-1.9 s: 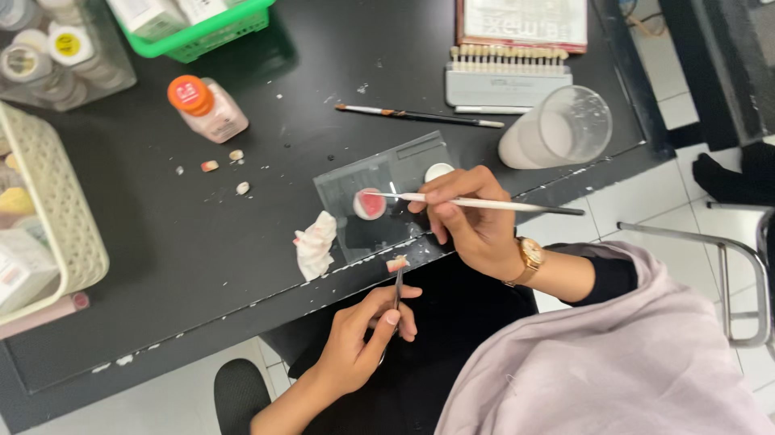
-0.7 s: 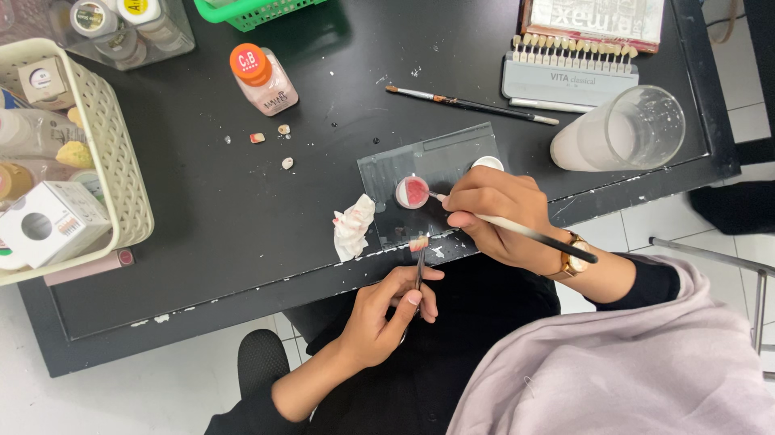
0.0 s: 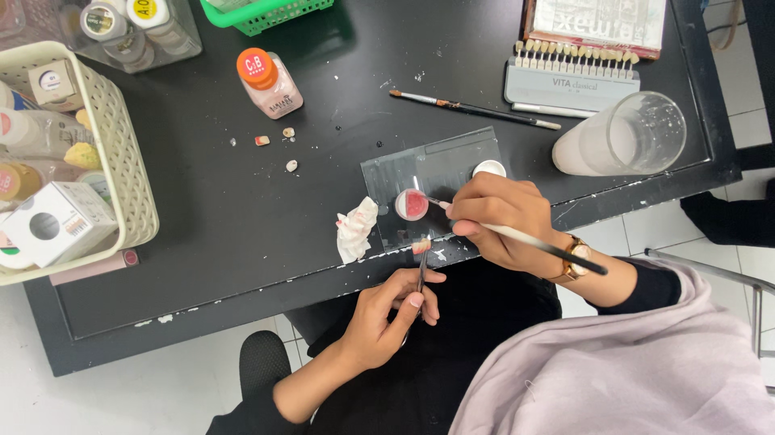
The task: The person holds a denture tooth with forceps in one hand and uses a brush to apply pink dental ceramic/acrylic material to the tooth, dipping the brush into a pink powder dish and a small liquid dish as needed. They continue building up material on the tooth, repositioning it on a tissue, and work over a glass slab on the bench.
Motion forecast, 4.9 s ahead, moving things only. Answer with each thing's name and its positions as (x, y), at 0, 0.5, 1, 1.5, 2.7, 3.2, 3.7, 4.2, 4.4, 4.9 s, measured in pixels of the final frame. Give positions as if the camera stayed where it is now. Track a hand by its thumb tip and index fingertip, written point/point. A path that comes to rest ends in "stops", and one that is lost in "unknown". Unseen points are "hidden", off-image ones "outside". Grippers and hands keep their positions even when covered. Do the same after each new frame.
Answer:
white-handled fine brush: (515, 234) (507, 244) (513, 243) (509, 241) (560, 229) (526, 285) (530, 270) (517, 256) (517, 256) (525, 257)
denture teeth piece with pink gum: (421, 245) (424, 244) (424, 244) (422, 245) (442, 244) (443, 245) (438, 245) (432, 244) stops
left hand: (420, 294)/(437, 277) (422, 291)/(441, 275) (422, 292)/(439, 275) (419, 293)/(438, 278) (428, 298)/(444, 263) (430, 297)/(443, 261) (429, 296)/(436, 262) (424, 294)/(431, 260) stops
right hand: (448, 227)/(455, 210) (443, 234)/(450, 213) (445, 236)/(453, 214) (445, 235)/(452, 211) (507, 233)/(524, 218) (475, 273)/(499, 269) (483, 252)/(500, 244) (470, 237)/(479, 230) (470, 239)/(478, 230) (474, 236)/(489, 233)

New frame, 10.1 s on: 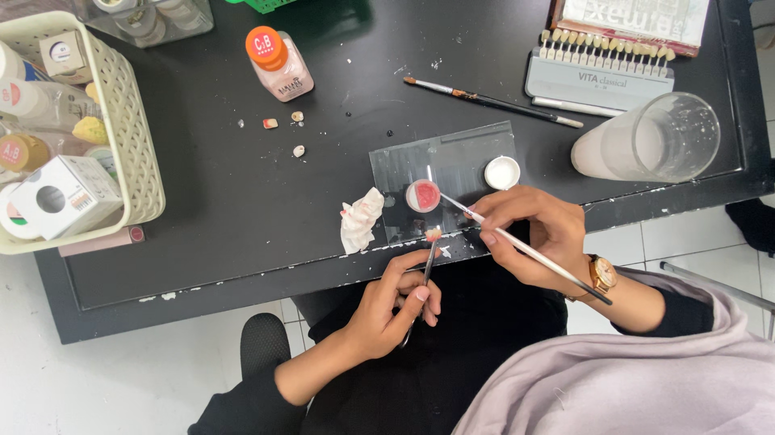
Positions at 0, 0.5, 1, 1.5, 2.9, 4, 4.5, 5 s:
white-handled fine brush: (526, 248) (572, 229) (532, 256) (525, 257) (544, 242) (560, 257) (560, 267) (562, 265)
right hand: (486, 232)/(497, 224) (516, 220)/(504, 202) (470, 235)/(471, 219) (462, 232)/(463, 218) (493, 241)/(506, 231) (497, 247)/(519, 242) (488, 255)/(509, 253) (492, 253)/(515, 253)

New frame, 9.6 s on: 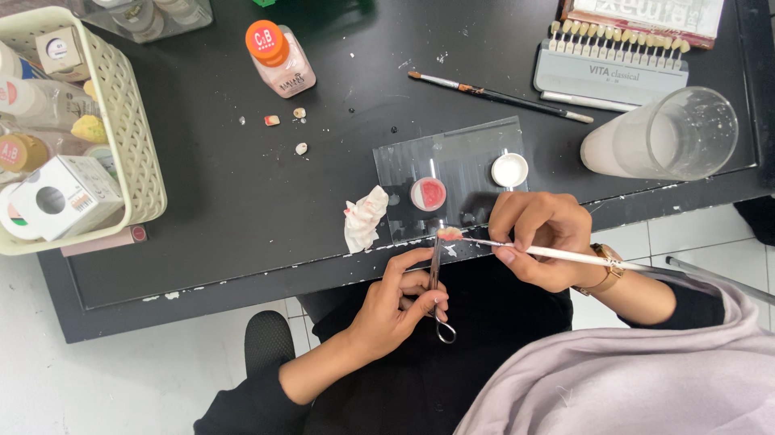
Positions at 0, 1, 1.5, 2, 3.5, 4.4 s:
white-handled fine brush: (574, 256) (577, 255) (577, 250) (578, 252) (557, 241) (561, 204)
metal forceps: (435, 285) (434, 285) (434, 286) hidden (421, 288) (418, 291)
denture teeth piece with pink gum: (449, 233) (448, 234) (446, 235) hidden (415, 225) (400, 236)
right hand: (502, 248)/(526, 244) (506, 247)/(531, 243) (508, 246)/(534, 240) (505, 247)/(531, 242) (509, 232)/(524, 219) (519, 212)/(514, 197)

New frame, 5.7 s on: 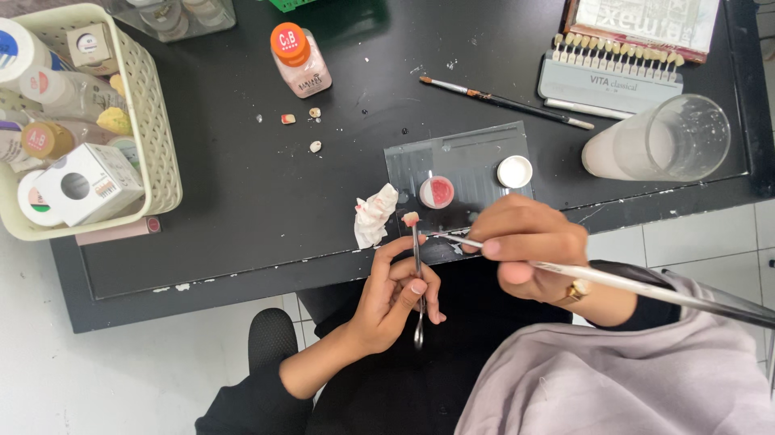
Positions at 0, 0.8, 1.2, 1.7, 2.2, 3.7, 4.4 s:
white-handled fine brush: (593, 275) (575, 253) (575, 251) (548, 263) (536, 256) (577, 234) (573, 241)
right hand: (514, 280)/(494, 246) (508, 260)/(492, 216) (508, 257)/(492, 214) (498, 268)/(480, 231) (487, 259)/(480, 229) (503, 207)/(532, 202) (495, 212)/(519, 211)

